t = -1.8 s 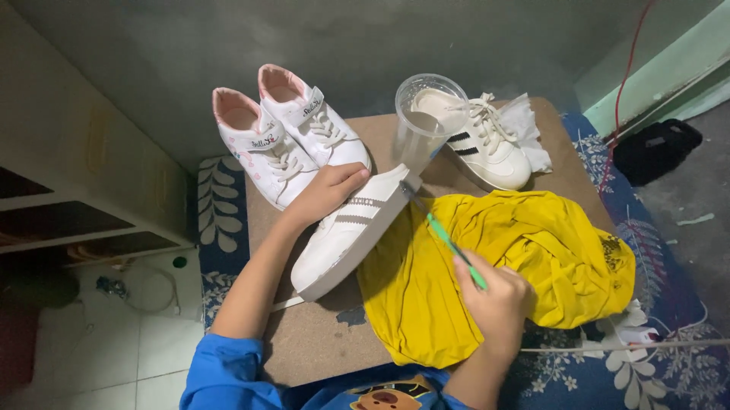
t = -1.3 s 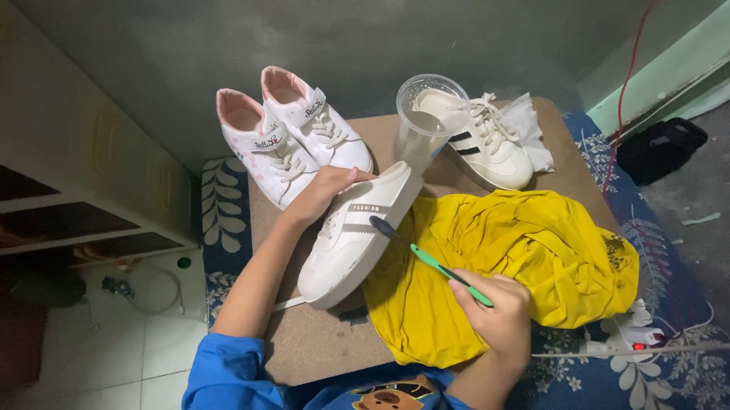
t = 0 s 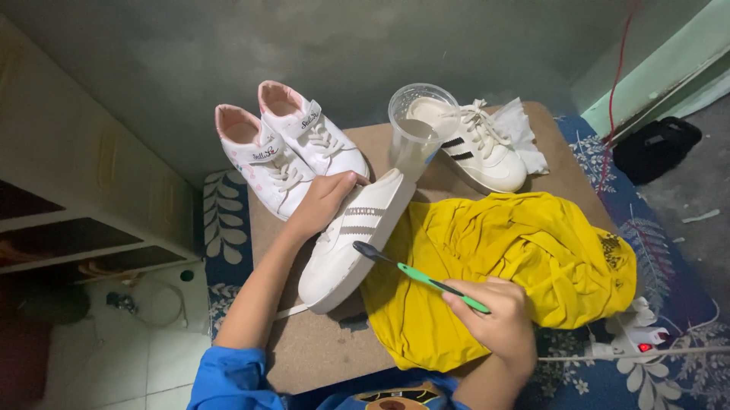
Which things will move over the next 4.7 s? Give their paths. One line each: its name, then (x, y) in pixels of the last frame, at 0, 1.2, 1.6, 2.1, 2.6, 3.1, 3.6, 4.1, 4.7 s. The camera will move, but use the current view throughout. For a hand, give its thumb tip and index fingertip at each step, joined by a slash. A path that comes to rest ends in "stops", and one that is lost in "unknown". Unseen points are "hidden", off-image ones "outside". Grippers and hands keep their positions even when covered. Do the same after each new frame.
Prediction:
green and black toothbrush: (421, 277) (408, 257) (438, 256) (451, 254) (438, 254) (432, 251) (429, 257) (425, 258) (422, 249)
left hand: (353, 174)/(369, 190) (354, 174)/(370, 188) (354, 174)/(369, 188) (354, 174)/(369, 188) (355, 175)/(364, 193) (355, 175)/(362, 195) (355, 175)/(363, 193) (355, 175)/(361, 194) (355, 175)/(351, 197)
right hand: (446, 295)/(447, 284) (432, 284)/(436, 269) (457, 281)/(462, 270) (469, 279)/(475, 271) (457, 279)/(462, 268) (451, 277)/(456, 263) (451, 284)/(455, 270) (447, 282)/(451, 270) (443, 276)/(448, 262)

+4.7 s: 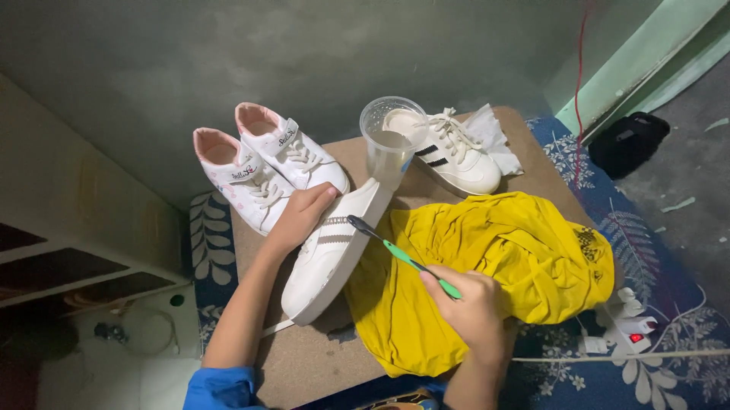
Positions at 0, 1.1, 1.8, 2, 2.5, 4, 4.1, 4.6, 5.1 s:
green and black toothbrush: (403, 256) (418, 260) (399, 265) (392, 258) (404, 253) (419, 267) (411, 261) (411, 263) (403, 255)
right hand: (424, 281)/(429, 267) (435, 287)/(439, 272) (421, 289)/(426, 274) (416, 284)/(421, 269) (426, 280)/(431, 265) (441, 290)/(445, 276) (433, 285)/(438, 273) (434, 286)/(439, 275) (425, 281)/(430, 266)

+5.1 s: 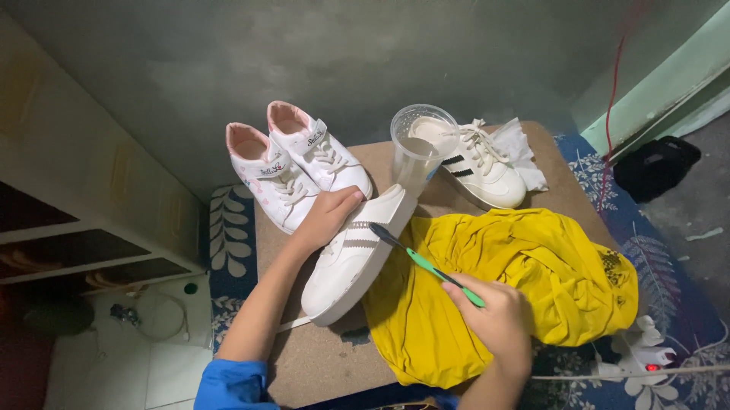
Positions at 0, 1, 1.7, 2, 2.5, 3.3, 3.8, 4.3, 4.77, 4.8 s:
green and black toothbrush: (425, 264) (441, 273) (435, 277) (426, 272) (416, 258) (440, 266) (427, 261) (436, 257) stops
right hand: (447, 292)/(451, 278) (461, 302)/(467, 288) (456, 304)/(461, 290) (448, 299)/(453, 286) (439, 288)/(444, 272) (460, 293)/(467, 283) (446, 291)/(453, 278) (453, 287)/(459, 272) stops

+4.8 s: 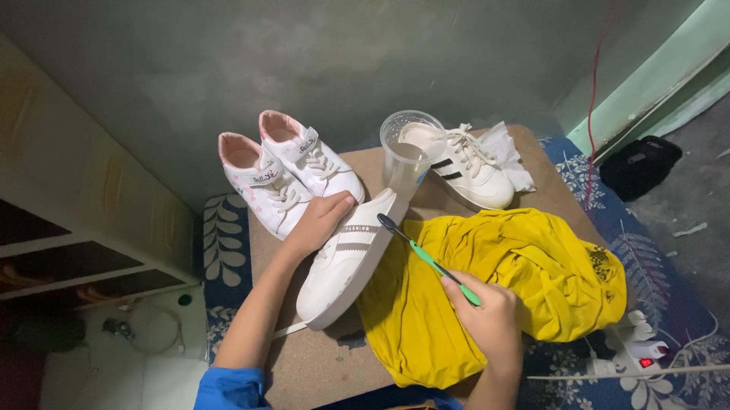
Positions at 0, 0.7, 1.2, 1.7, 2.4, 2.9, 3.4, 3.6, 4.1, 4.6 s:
green and black toothbrush: (428, 259) (427, 258) (417, 258) (416, 259) (415, 258) (412, 258) (425, 263) (409, 255) (402, 254) (417, 261)
right hand: (445, 286)/(450, 273) (444, 285)/(448, 272) (436, 285)/(441, 268) (436, 286)/(440, 272) (434, 286)/(439, 274) (431, 285)/(436, 270) (443, 290)/(448, 274) (429, 284)/(434, 269) (422, 284)/(427, 273) (439, 288)/(445, 274)

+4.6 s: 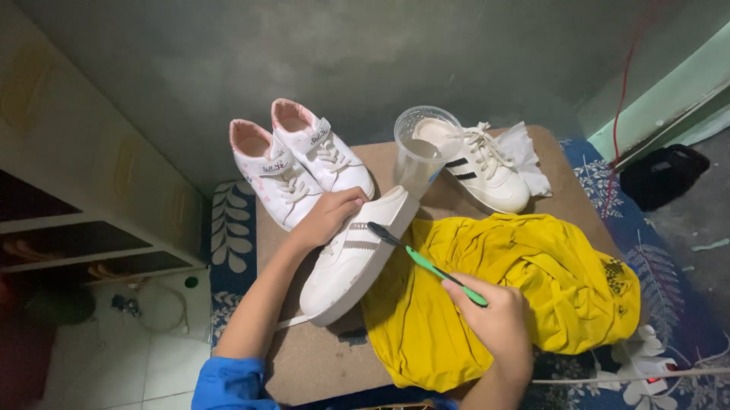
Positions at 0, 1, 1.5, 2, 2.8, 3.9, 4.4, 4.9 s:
white sneaker with gray stripes: (356, 256) (356, 258) (359, 261) (364, 276) (360, 279) stops
green and black toothbrush: (425, 263) (443, 271) (448, 266) (446, 297) (447, 285) (438, 300) (434, 311) (445, 288)
left hand: (360, 198)/(365, 212) (361, 199)/(363, 214) (360, 192)/(360, 216) (376, 207)/(379, 232) (378, 216)/(362, 231) (375, 217)/(363, 233) stops
right hand: (446, 292)/(453, 278) (462, 296)/(468, 289) (465, 294)/(470, 291) (470, 315)/(473, 304) (468, 314)/(472, 301) (463, 321)/(462, 309) (462, 330)/(459, 317) (468, 313)/(470, 300)

